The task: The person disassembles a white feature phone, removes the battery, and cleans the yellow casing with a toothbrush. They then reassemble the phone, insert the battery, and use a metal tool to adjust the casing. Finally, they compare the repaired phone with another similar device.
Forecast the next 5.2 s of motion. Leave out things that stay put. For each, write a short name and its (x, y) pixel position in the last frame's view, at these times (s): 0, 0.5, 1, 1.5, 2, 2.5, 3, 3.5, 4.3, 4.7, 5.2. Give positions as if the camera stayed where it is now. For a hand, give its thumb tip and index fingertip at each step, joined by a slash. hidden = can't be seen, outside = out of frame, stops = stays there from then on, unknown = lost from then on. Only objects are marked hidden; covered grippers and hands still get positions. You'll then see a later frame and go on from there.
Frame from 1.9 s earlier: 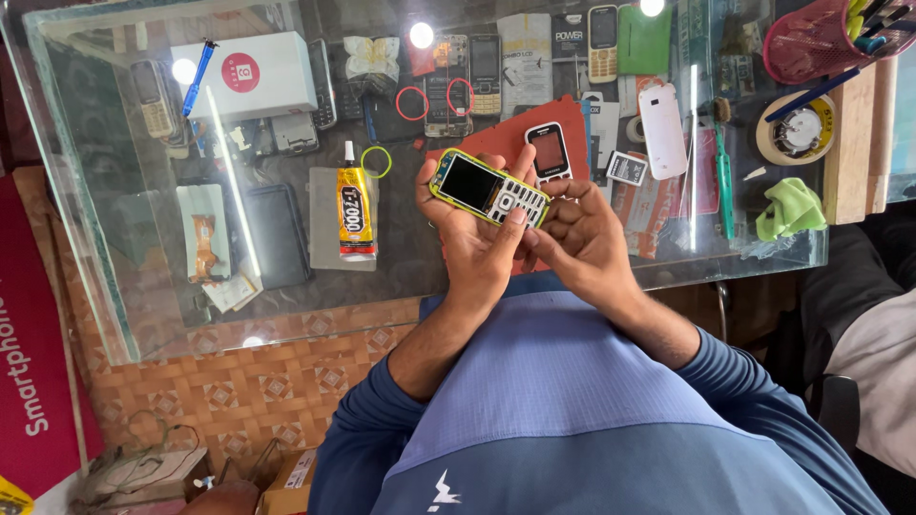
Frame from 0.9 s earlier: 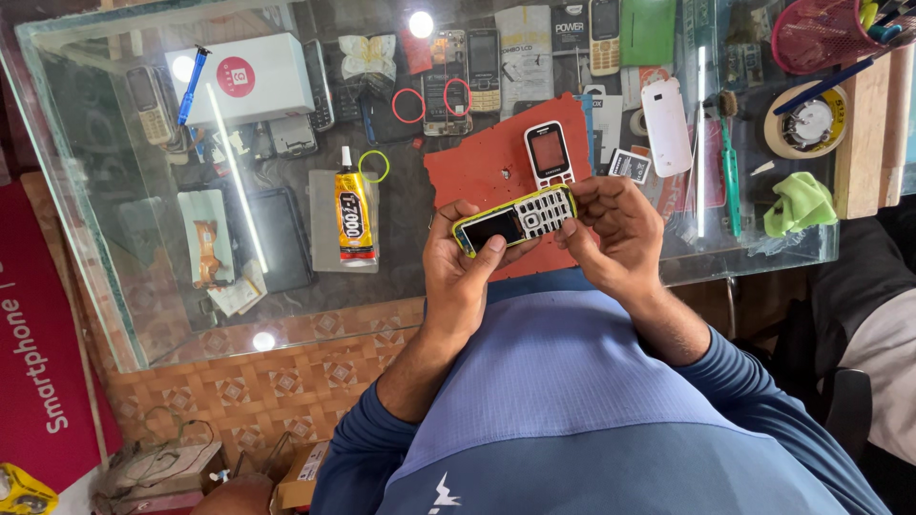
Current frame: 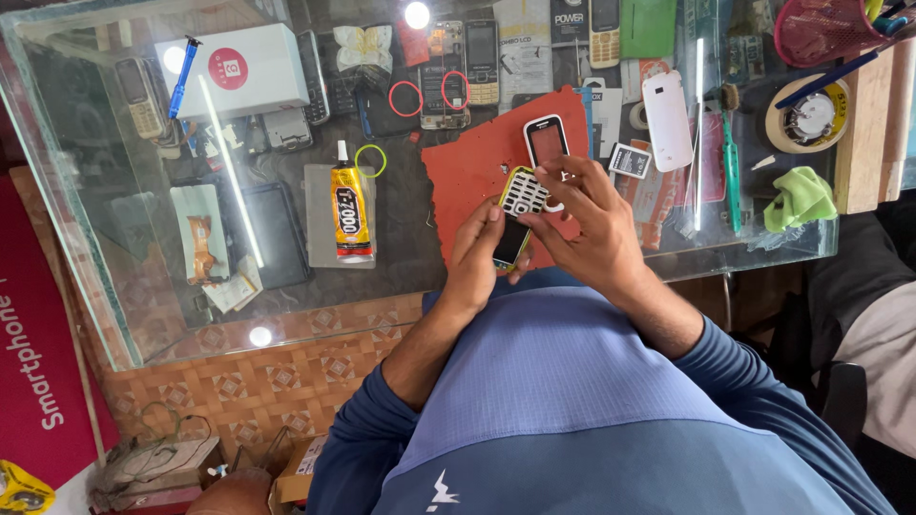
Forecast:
yellow feature phone body: (515, 217) (510, 216) (476, 205) (506, 224) (519, 220) (526, 218) (526, 219) (526, 228) (526, 225) (466, 202) (474, 208)
white rubber keypad: (525, 193) (559, 189) (546, 205) (532, 242) (532, 242) (532, 242) (532, 242) (532, 242) (532, 242) (532, 242) (541, 233)
left hand: (493, 206)/(528, 204) (482, 204)/(520, 205) (445, 200)/(481, 189) (483, 212)/(513, 187) (506, 219)/(530, 190) (508, 219)/(532, 189) (514, 222)/(533, 189) (503, 212)/(540, 194) (507, 219)/(534, 187) (420, 196)/(473, 178) (428, 193)/(481, 179)
right hand: (527, 217)/(535, 176) (566, 195)/(578, 186) (550, 209)/(556, 192) (537, 193)/(540, 173) (536, 191)/(544, 183) (538, 195)/(551, 182) (541, 190)/(549, 183) (549, 192)/(556, 178) (541, 187)/(552, 179) (578, 184)/(581, 159) (540, 236)/(545, 213)

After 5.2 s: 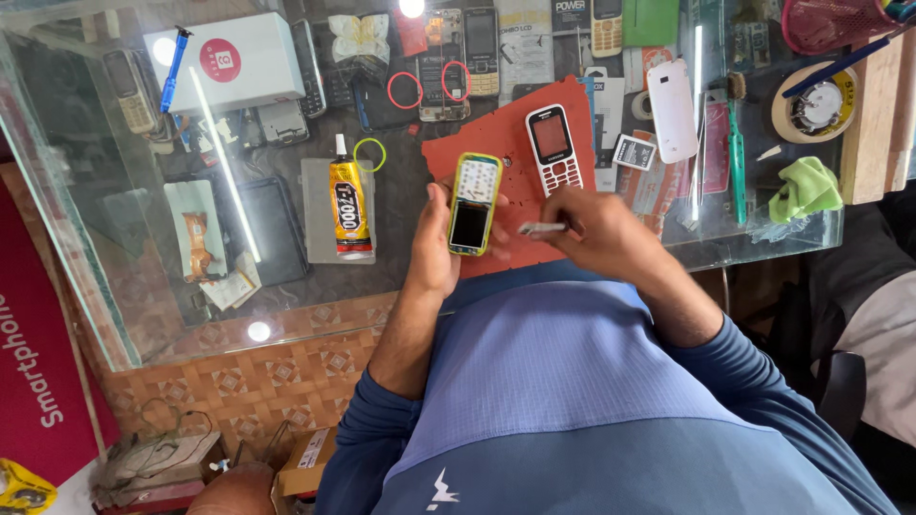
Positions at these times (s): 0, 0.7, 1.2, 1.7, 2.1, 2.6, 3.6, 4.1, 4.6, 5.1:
yellow feature phone body: (474, 203) (498, 213) (476, 187) (488, 185) (488, 181) (491, 184) (486, 183) (471, 187) (463, 189) (495, 190)
white rubber keypad: (542, 229) (546, 194) (532, 213) (511, 207) (511, 208) (512, 209) (489, 218) (475, 218) (463, 219) (499, 225)
white phone front cover: (555, 153) (555, 153) (555, 153) (555, 153) (555, 153) (555, 153) (555, 153) (555, 153) (553, 156) (502, 195)
left hand: (426, 188)/(480, 173) (435, 177)/(497, 173) (423, 175)/(477, 149) (431, 174)/(495, 144) (425, 179)/(491, 140) (437, 179)/(495, 141) (426, 164)/(498, 143) (413, 167)/(491, 152) (402, 163)/(476, 157) (437, 164)/(505, 142)
right hand: (541, 231)/(546, 208) (544, 198)/(550, 173) (547, 200)/(550, 187) (520, 201)/(537, 198) (505, 224)/(521, 186) (502, 220)/(522, 184) (515, 230)/(500, 197) (546, 212)/(542, 139) (560, 209)/(544, 118) (498, 248)/(501, 146)

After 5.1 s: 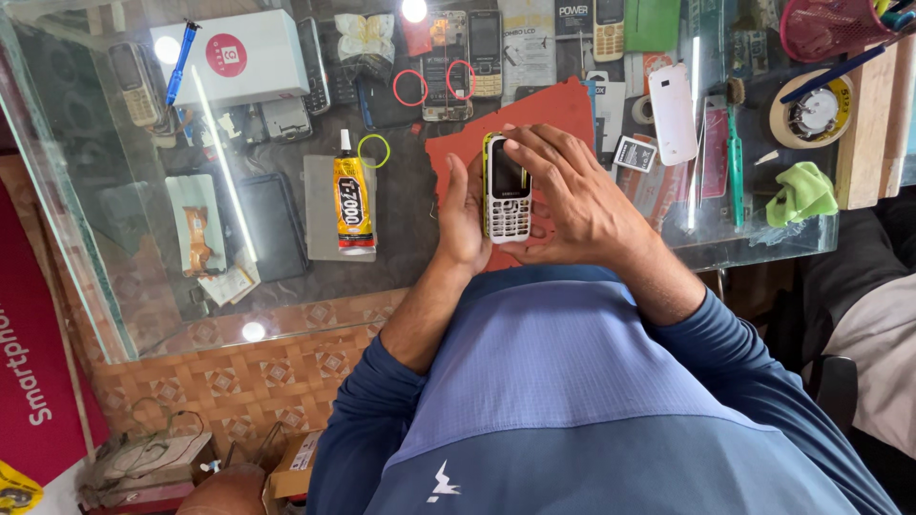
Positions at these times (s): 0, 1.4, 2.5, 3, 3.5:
yellow feature phone body: (501, 186) (503, 190) (524, 209) (511, 201) (512, 206)
white rubber keypad: (508, 217) (508, 218) (521, 203) (507, 205) (509, 198)
left hand: (445, 158)/(511, 139) (494, 162)/(520, 152) (492, 208)/(532, 170) (532, 205)/(520, 164) (523, 223)/(497, 177)
right hand: (503, 243)/(510, 140) (503, 261)/(512, 139) (533, 228)/(557, 200) (524, 219)/(551, 209) (525, 215)/(534, 194)

